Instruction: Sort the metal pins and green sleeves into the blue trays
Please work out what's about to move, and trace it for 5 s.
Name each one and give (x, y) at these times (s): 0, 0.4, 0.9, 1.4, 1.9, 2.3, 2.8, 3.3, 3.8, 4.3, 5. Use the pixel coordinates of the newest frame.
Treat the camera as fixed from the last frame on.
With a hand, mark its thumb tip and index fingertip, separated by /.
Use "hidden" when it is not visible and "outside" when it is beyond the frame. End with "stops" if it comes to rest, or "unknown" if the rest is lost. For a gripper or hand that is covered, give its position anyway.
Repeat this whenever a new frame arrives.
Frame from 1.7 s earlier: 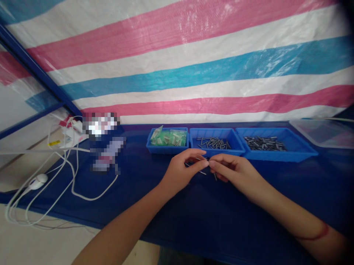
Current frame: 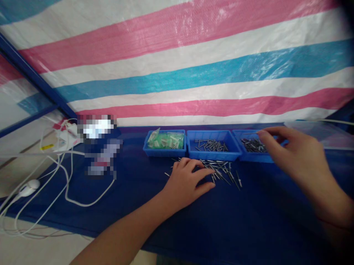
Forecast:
left hand: (215, 186)/(215, 173) (214, 185)/(215, 184) (205, 182)/(212, 179) (201, 177)/(211, 175) (197, 173)/(210, 169) (196, 166)/(209, 162) (196, 169)/(210, 165) (197, 169)/(210, 166) (197, 171)/(211, 167) (197, 171)/(211, 169) (200, 166)/(206, 163)
right hand: (259, 133)/(258, 136) (236, 147)/(235, 140) (219, 160)/(216, 151) (215, 165)/(212, 159) (212, 171)/(207, 166) (210, 173)/(206, 175) (210, 173)/(207, 176) (209, 173)/(208, 178) (209, 174)/(207, 179) (209, 175)/(207, 179) (211, 170)/(207, 172)

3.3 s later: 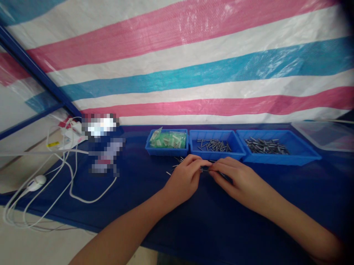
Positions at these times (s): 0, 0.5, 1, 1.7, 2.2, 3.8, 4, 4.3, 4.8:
left hand: (199, 169)/(213, 166) (199, 171)/(214, 167) (199, 171)/(214, 169) (202, 165)/(209, 163) (209, 170)/(213, 165) unknown
right hand: (212, 173)/(210, 178) (212, 175)/(209, 179) (211, 176)/(209, 180) (214, 171)/(209, 172) (214, 164)/(213, 164) (251, 141)/(257, 130) (251, 142)/(254, 132) (229, 163)/(228, 165) (215, 178)/(210, 182)

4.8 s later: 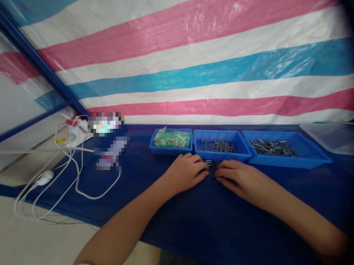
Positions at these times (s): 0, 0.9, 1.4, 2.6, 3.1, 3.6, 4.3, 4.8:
small metal pin: hidden hidden (213, 175) (215, 164) (216, 161) hidden hidden hidden
left hand: (209, 174)/(208, 171) (214, 177)/(211, 173) (213, 175)/(210, 174) (214, 162)/(213, 163) (212, 161)/(214, 159) (225, 192)/(226, 168) (217, 175)/(214, 175) (215, 166)/(214, 166)
right hand: (219, 178)/(214, 182) (220, 177)/(217, 176) (216, 178)/(216, 180) (216, 167)/(209, 165) (218, 165)/(216, 163) (278, 137)/(280, 138) (247, 148)/(245, 145) (219, 167)/(216, 169)

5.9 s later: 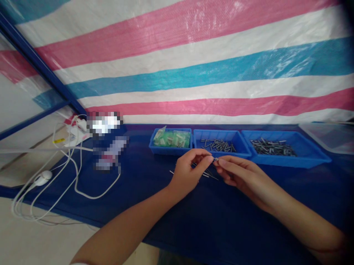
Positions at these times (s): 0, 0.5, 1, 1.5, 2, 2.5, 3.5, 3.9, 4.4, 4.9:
left hand: (210, 158)/(210, 156) (213, 161)/(214, 159) (225, 191)/(222, 173) (215, 173)/(213, 171) (212, 158)/(215, 157) (213, 160)/(215, 159) (224, 190)/(222, 173) (216, 177)/(215, 178) (209, 158)/(215, 152) (214, 163)/(214, 159)
right hand: (218, 161)/(216, 167) (224, 158)/(224, 159) (274, 134)/(278, 131) (228, 161)/(222, 160) (214, 170)/(211, 173) (212, 168)/(207, 168) (288, 133)/(289, 135) (257, 141)/(255, 139) (220, 169)/(216, 166) (213, 169)/(211, 172)

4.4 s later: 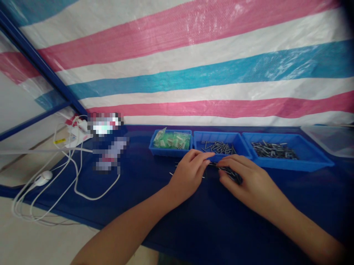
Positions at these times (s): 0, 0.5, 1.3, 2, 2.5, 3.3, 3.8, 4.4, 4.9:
left hand: (209, 160)/(215, 155) (214, 166)/(214, 162) (214, 165)/(213, 162) (196, 190)/(195, 173) (195, 175)/(196, 176) (211, 161)/(209, 162) (212, 163)/(210, 163) (223, 187)/(224, 173) (214, 177)/(221, 176)
right hand: (221, 172)/(217, 168) (213, 172)/(211, 175) (227, 162)/(226, 164) (232, 163)/(231, 167) (208, 176)/(205, 177) (214, 167)/(208, 167) (214, 166)/(209, 165) (279, 135)/(279, 136) (248, 149)/(243, 148)

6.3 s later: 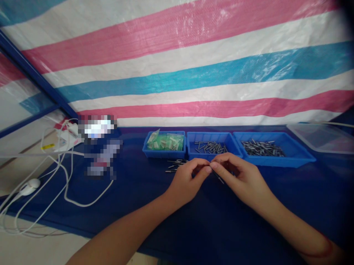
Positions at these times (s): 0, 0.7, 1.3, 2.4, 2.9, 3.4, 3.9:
small metal pin: (210, 165) (252, 129) hidden hidden hidden hidden hidden
small metal pin: hidden hidden hidden (202, 174) (208, 167) (210, 165) hidden
left hand: (211, 169)/(213, 169) (213, 182)/(210, 167) (198, 171)/(200, 168) (206, 165)/(207, 160) (208, 166)/(209, 166) (207, 165)/(206, 167) (219, 195)/(216, 177)
right hand: (212, 166)/(211, 167) (265, 135)/(264, 138) (223, 159)/(221, 152) (202, 179)/(196, 181) (206, 172)/(201, 172) (215, 164)/(214, 169) (262, 138)/(264, 136)

